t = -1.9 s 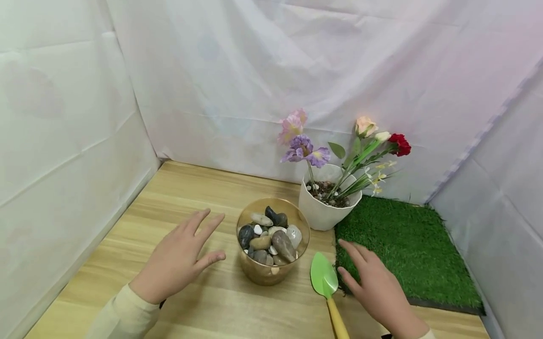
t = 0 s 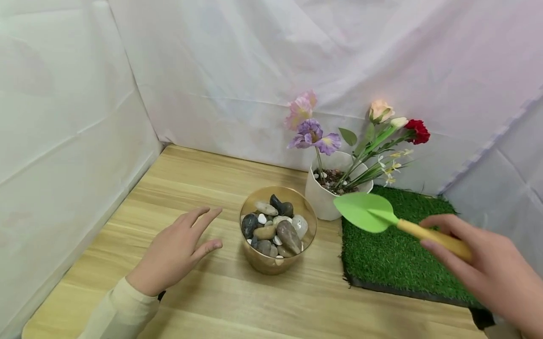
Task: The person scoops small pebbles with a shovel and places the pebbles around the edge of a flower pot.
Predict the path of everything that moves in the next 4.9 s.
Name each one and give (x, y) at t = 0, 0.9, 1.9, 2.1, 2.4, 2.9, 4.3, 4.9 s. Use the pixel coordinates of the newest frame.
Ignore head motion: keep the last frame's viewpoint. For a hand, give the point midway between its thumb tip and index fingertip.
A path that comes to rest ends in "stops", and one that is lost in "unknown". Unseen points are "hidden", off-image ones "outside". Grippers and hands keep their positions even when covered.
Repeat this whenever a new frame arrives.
green toy shovel with yellow handle: (386, 218) (296, 195) (294, 195) (295, 194) (296, 193) (296, 192) (289, 198) (290, 194)
left hand: (220, 226) (217, 227) (231, 228) (244, 227) (251, 226) stops
right hand: (418, 235) (321, 199) (307, 203) (306, 198) (306, 194) (313, 191) (303, 206) (297, 192)

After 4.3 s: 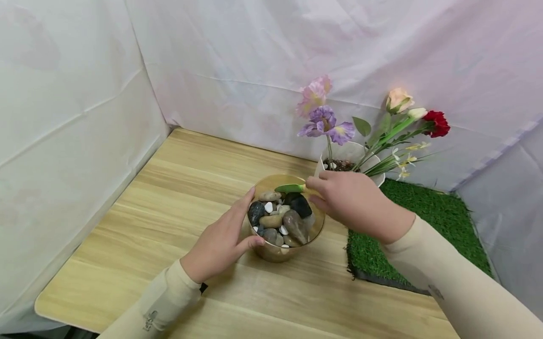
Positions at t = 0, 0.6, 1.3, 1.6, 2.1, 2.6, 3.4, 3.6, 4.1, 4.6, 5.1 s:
green toy shovel with yellow handle: (299, 188) (299, 184) (298, 183) (300, 184) (301, 183) (315, 186) (307, 189) (308, 187) (301, 183) (301, 189) (316, 186)
flat beige pebble: (270, 197) (270, 197) (270, 197) (270, 196) (270, 195) (266, 197) (266, 197) (266, 197) (266, 197) (276, 197) (285, 202)
right hand: (313, 198) (308, 184) (311, 179) (313, 179) (317, 177) (339, 176) (328, 187) (331, 185) (320, 186) (319, 192) (338, 189)

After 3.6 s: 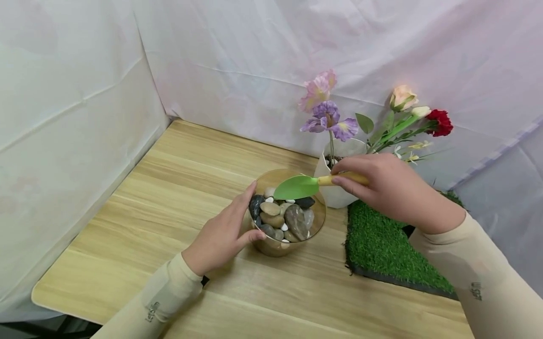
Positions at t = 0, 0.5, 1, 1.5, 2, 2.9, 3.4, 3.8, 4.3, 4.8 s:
green toy shovel with yellow handle: (311, 184) (304, 179) (304, 185) (319, 182) (319, 180) (299, 191) (319, 194) (318, 194) (322, 189) (296, 177)
flat beige pebble: (270, 192) (270, 192) (279, 193) (288, 198) (284, 196) (284, 196) (277, 194) (269, 192) stops
right hand: (335, 181) (323, 182) (322, 188) (342, 186) (339, 192) (322, 202) (332, 182) (340, 182) (348, 176) (317, 182)

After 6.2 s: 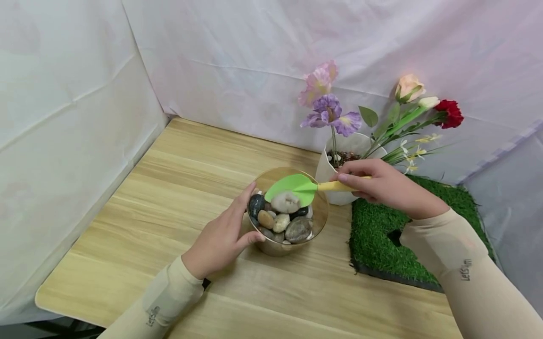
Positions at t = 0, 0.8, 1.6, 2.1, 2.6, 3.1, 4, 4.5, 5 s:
green toy shovel with yellow handle: (310, 188) (319, 202) (321, 208) (321, 214) (322, 217) (344, 207) (398, 158) (389, 145) (298, 187)
flat beige pebble: (286, 202) (287, 210) (287, 213) (287, 222) (286, 221) (307, 204) (342, 168) stops
right hand: (336, 180) (346, 192) (355, 204) (354, 221) (357, 218) (388, 209) (426, 169) (423, 164) (327, 206)

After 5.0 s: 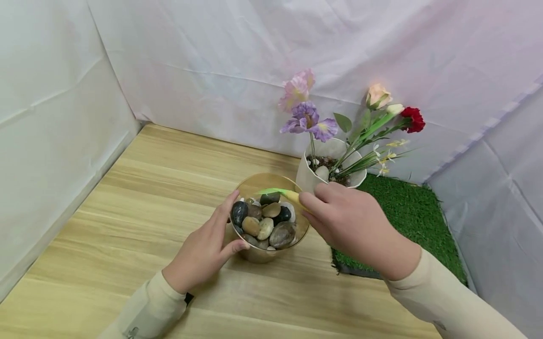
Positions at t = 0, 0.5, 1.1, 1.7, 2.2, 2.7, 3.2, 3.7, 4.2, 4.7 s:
green toy shovel with yellow handle: (282, 192) (279, 188) (296, 188) (289, 191) (305, 184) (297, 202) (302, 210) (303, 208) (311, 205) (308, 206)
pale grey-white pebble: (289, 211) (289, 211) (289, 211) (289, 211) (289, 211) (283, 215) (278, 218) (276, 215) (275, 205) (275, 204)
right hand: (310, 209) (300, 202) (311, 190) (316, 189) (333, 186) (313, 213) (326, 198) (332, 198) (346, 196) (345, 199)

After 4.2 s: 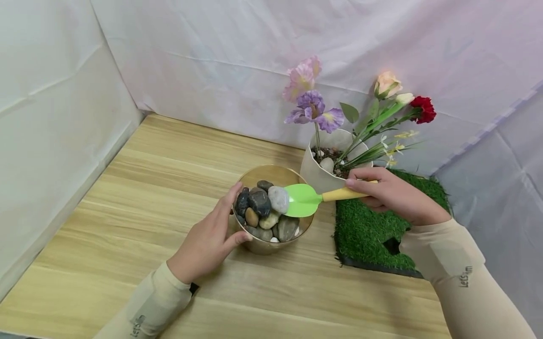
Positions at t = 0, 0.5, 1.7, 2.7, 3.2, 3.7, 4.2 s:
green toy shovel with yellow handle: (316, 199) (312, 199) (346, 178) (364, 162) (357, 162) (363, 157) (378, 150)
pale grey-white pebble: (278, 199) (278, 197) (311, 171) (338, 151) (331, 155) (327, 163) (327, 163)
right hand: (352, 190) (351, 193) (391, 177) (402, 164) (388, 161) (394, 158) (420, 157)

